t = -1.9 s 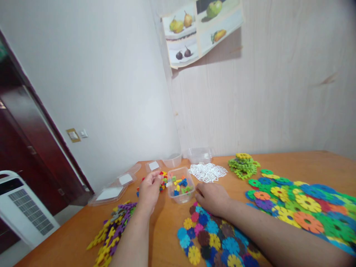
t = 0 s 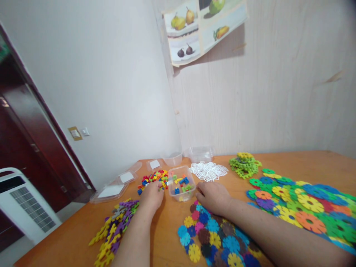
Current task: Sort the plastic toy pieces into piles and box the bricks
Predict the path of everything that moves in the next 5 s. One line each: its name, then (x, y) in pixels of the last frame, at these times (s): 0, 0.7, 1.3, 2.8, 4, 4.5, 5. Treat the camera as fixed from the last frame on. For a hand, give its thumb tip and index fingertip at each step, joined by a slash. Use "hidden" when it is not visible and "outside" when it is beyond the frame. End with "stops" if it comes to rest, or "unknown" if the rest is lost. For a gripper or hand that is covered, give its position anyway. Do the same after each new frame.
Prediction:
right hand: (198, 192)/(201, 195) (199, 193)/(201, 195) (199, 192)/(201, 195) (199, 192)/(201, 195) (199, 192)/(195, 176) (196, 191)/(194, 189) (200, 189)/(193, 175)

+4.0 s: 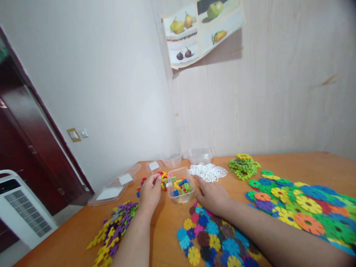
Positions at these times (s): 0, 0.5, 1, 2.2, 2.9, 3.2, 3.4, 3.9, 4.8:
white toy brick: hidden (169, 185) (169, 185) (169, 187) (164, 180) (191, 181) stops
left hand: (161, 177)/(162, 175) (159, 184)/(162, 183) (166, 189)/(165, 191) (167, 188)/(168, 188) (163, 183)/(163, 183) (164, 175)/(166, 175) (165, 189)/(166, 190) (165, 178)/(166, 176) (161, 173)/(163, 169)
right hand: (199, 193)/(195, 177) (195, 193)/(193, 191) (199, 190)/(192, 177) (201, 190)/(196, 176) (201, 189)/(198, 175) (202, 190)/(199, 179) (202, 191)/(199, 182) (200, 192)/(197, 184) (199, 192)/(198, 189)

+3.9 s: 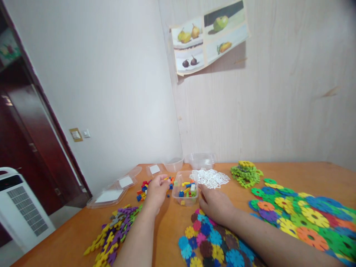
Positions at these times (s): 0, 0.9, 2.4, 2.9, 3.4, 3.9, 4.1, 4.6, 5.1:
left hand: (167, 182)/(167, 180) (163, 177)/(165, 172) (167, 193)/(167, 194) (166, 194)/(166, 199) (166, 180)/(167, 180) unknown
right hand: (202, 198)/(199, 190) (201, 199)/(200, 194) (201, 199)/(201, 199) (200, 199)/(201, 200) (201, 199)/(201, 200) (201, 200)/(201, 201) (201, 200)/(202, 201) (202, 196)/(197, 181) (193, 202)/(198, 206)

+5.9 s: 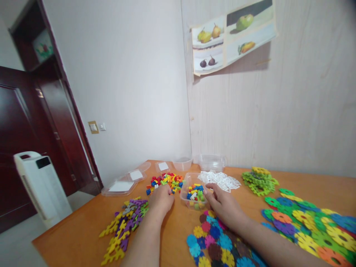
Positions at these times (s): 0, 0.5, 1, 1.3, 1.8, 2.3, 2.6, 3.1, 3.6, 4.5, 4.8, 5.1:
left hand: (170, 198)/(171, 197) (174, 179)/(174, 178) (170, 196)/(169, 198) (169, 195)/(169, 198) (168, 184)/(169, 182) (167, 197)/(169, 196) (168, 197)/(170, 197) (172, 189)/(175, 188) (173, 187)/(175, 189) (175, 194)/(175, 195) (176, 178)/(177, 176) (175, 192)/(177, 193)
right hand: (207, 191)/(206, 188) (208, 188)/(207, 187) (211, 196)/(210, 198) (211, 197)/(209, 198) (212, 198)/(209, 198) (211, 199)/(208, 199) (211, 199)/(208, 199) stops

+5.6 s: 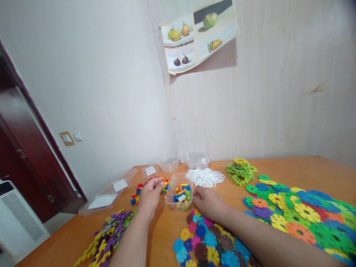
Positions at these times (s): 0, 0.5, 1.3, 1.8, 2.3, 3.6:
left hand: (162, 184)/(163, 183) (163, 199)/(166, 200) (165, 197)/(167, 200) (162, 182)/(163, 179) (160, 186)/(163, 190) (151, 189)/(154, 189)
right hand: (196, 198)/(195, 200) (196, 199)/(196, 201) (197, 199)/(197, 201) (197, 199)/(197, 201) (199, 196)/(192, 184) (191, 188)/(191, 185)

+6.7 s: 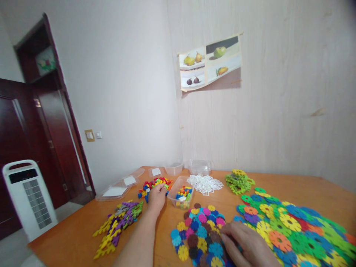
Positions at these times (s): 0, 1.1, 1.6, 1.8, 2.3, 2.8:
green toy brick: hidden hidden hidden (165, 191) (174, 179) hidden
left hand: (164, 187)/(167, 185) (164, 185)/(166, 183) (164, 192)/(163, 195) (163, 194)/(163, 197) (165, 179)/(167, 182) (168, 195)/(169, 197)

